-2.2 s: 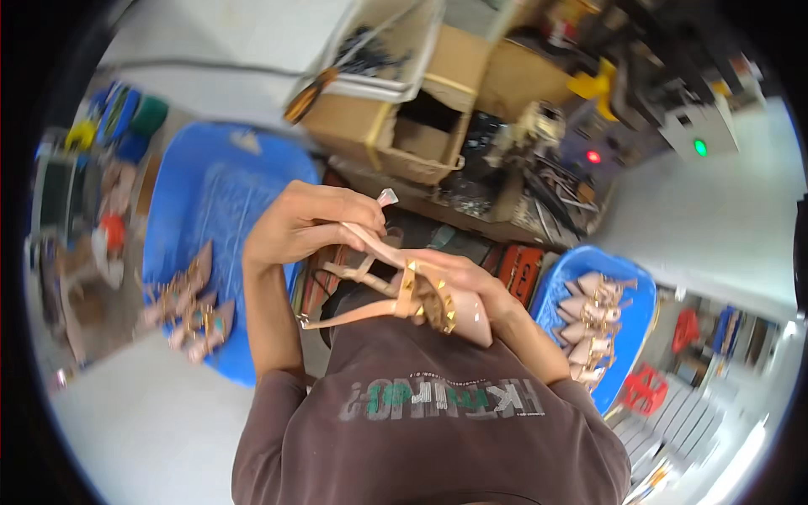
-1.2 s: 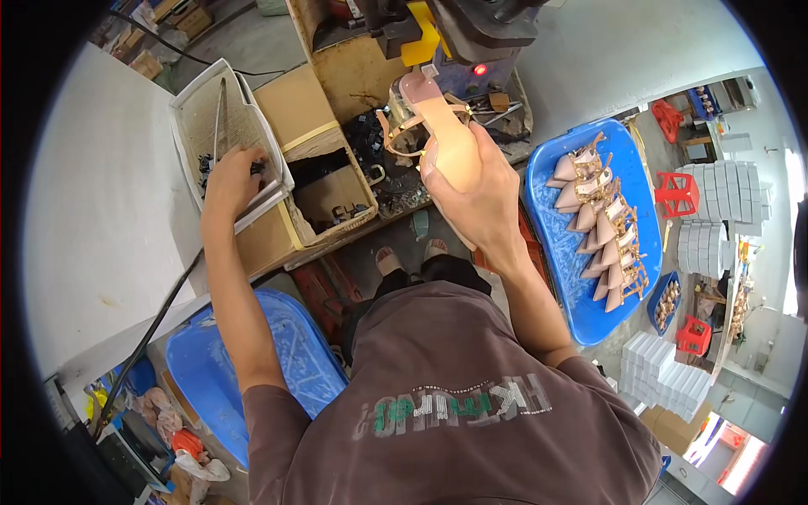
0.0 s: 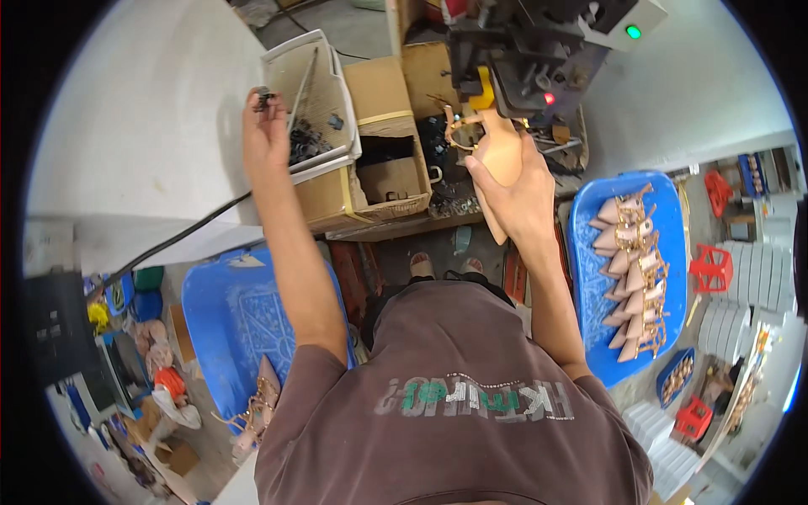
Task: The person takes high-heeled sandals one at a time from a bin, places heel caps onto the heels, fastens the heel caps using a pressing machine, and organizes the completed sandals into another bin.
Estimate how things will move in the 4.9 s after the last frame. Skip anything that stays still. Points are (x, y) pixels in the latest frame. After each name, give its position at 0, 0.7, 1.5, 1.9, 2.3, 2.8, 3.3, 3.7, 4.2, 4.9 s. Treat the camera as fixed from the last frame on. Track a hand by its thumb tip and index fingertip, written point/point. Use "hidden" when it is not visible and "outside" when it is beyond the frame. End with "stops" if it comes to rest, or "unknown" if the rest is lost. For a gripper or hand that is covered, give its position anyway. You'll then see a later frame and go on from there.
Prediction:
pink studded high-heeled sandal: (497, 154) (491, 151) (486, 156) (489, 159) (623, 259) (603, 246) (345, 146) (376, 83) (368, 95) (368, 95)
pink studded high-heeled sandal: (304, 434) (304, 434) (304, 434) (304, 434) (304, 434) (304, 434) (304, 434) (304, 434) (303, 430) (412, 336)
handful of small black heel caps: (263, 100) (393, 161) (390, 154) (391, 153) (430, 88) hidden hidden hidden hidden hidden
left hand: (258, 100)/(259, 93) (383, 137)/(396, 137) (382, 138)/(395, 138) (383, 139)/(390, 134) (452, 82)/(449, 85) (474, 121)/(474, 121) (269, 174)/(296, 168) (305, 335)/(304, 330) (293, 448)/(303, 466) (326, 344)/(331, 315)
right hand: (474, 165)/(526, 134) (475, 158)/(512, 127) (470, 164)/(508, 130) (485, 184)/(518, 146) (649, 273)/(603, 237) (634, 251)/(570, 246) (410, 180)/(396, 136) (410, 113)/(398, 80) (400, 194)/(393, 167) (438, 275)/(388, 292)

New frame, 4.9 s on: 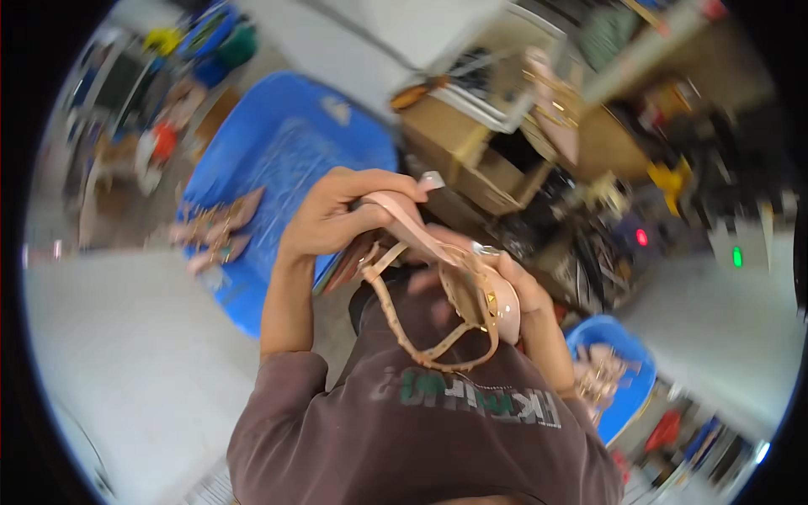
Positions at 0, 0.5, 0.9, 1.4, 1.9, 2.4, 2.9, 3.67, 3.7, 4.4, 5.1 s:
pink studded high-heeled sandal: (454, 271) (606, 291) (598, 226) (599, 225) (598, 229) (589, 226) (589, 232) (600, 230) (600, 230) (587, 384) hidden
handful of small black heel caps: hidden (561, 236) (524, 178) (522, 173) (521, 171) (522, 164) (520, 166) (508, 154) (507, 154) (596, 140) hidden
left hand: (388, 208)/(405, 196) (585, 248)/(581, 254) (538, 166)/(541, 168) (533, 159)/(533, 161) (533, 157)/(534, 158) (539, 155)/(539, 152) (537, 154)/(539, 152) (525, 143)/(525, 150) (525, 143)/(525, 150) (611, 151)/(609, 140) (616, 195)/(622, 192)
right hand: (509, 253)/(448, 230) (582, 290)/(615, 299) (580, 221)/(620, 240) (583, 219)/(620, 237) (582, 220)/(619, 238) (572, 217)/(619, 229) (578, 217)/(612, 225) (564, 216)/(612, 226) (565, 216)/(612, 225) (593, 384)/(597, 386) (585, 284)/(597, 281)

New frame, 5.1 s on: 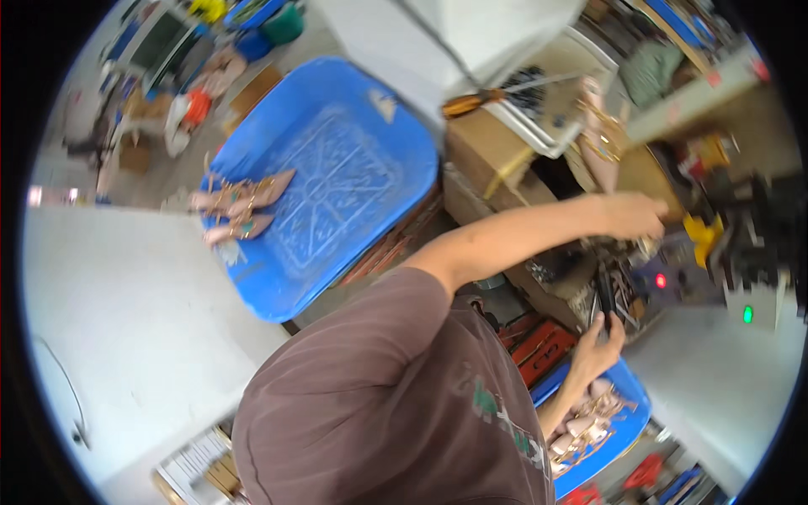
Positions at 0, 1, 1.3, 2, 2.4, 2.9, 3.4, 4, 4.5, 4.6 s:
pink studded high-heeled sandal: (259, 194) (251, 179) (524, 274) (641, 282) (640, 262) (637, 261) (636, 266) (631, 271) stops
handful of small black heel caps: hidden hidden hidden hidden (551, 198) (554, 198) (556, 196) (555, 192) (552, 189) (554, 180)
left hand: (646, 232)/(651, 230) (295, 180)/(292, 179) (490, 316)/(500, 303) (613, 222)/(598, 236) (561, 188)/(566, 187) (570, 189)/(570, 191) (576, 188)/(576, 186) (573, 182)/(571, 180) (569, 176)/(569, 178) (565, 171)/(564, 172)
right hand: (602, 316)/(614, 315) (526, 265)/(528, 257) (568, 274)/(519, 259) (605, 284)/(646, 299) (603, 259)/(643, 280) (605, 257)/(642, 280) (603, 252)/(645, 277) (608, 255)/(640, 265) (605, 254)/(640, 268) (604, 250)/(641, 266)

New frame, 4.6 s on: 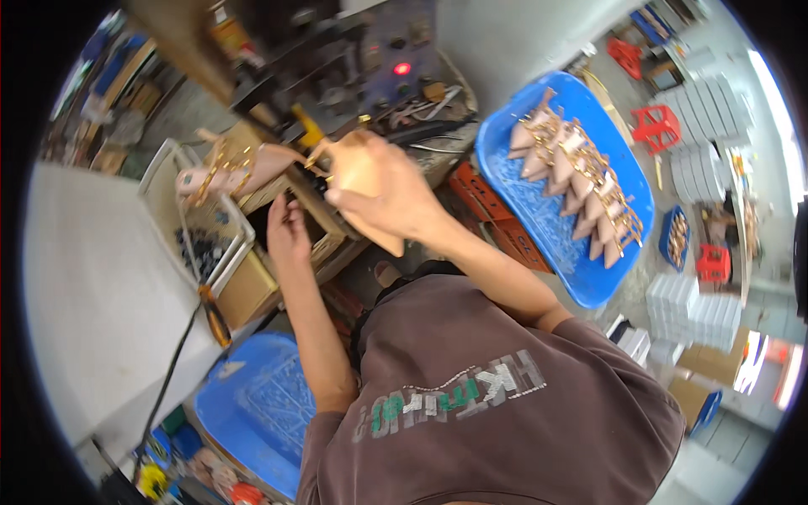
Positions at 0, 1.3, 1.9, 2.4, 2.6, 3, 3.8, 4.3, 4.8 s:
pink studded high-heeled sandal: (356, 177) (527, 113) hidden hidden hidden (525, 126) stops
pink studded high-heeled sandal: (347, 479) (347, 479) (347, 479) (353, 492) (324, 466) (395, 273) (384, 149) stops
left hand: (279, 198)/(282, 196) (311, 109)/(307, 104) (302, 457)/(300, 466) outside outside/(312, 502) (274, 327)/(297, 292) (284, 196)/(294, 190) (290, 194)/(290, 193) (288, 189)/(287, 187)
right hand: (339, 198)/(366, 132) (511, 109)/(519, 104) (429, 220)/(430, 205) (345, 285)/(331, 272) (356, 325)/(324, 309) (427, 287)/(380, 275) (372, 189)/(381, 134) stops

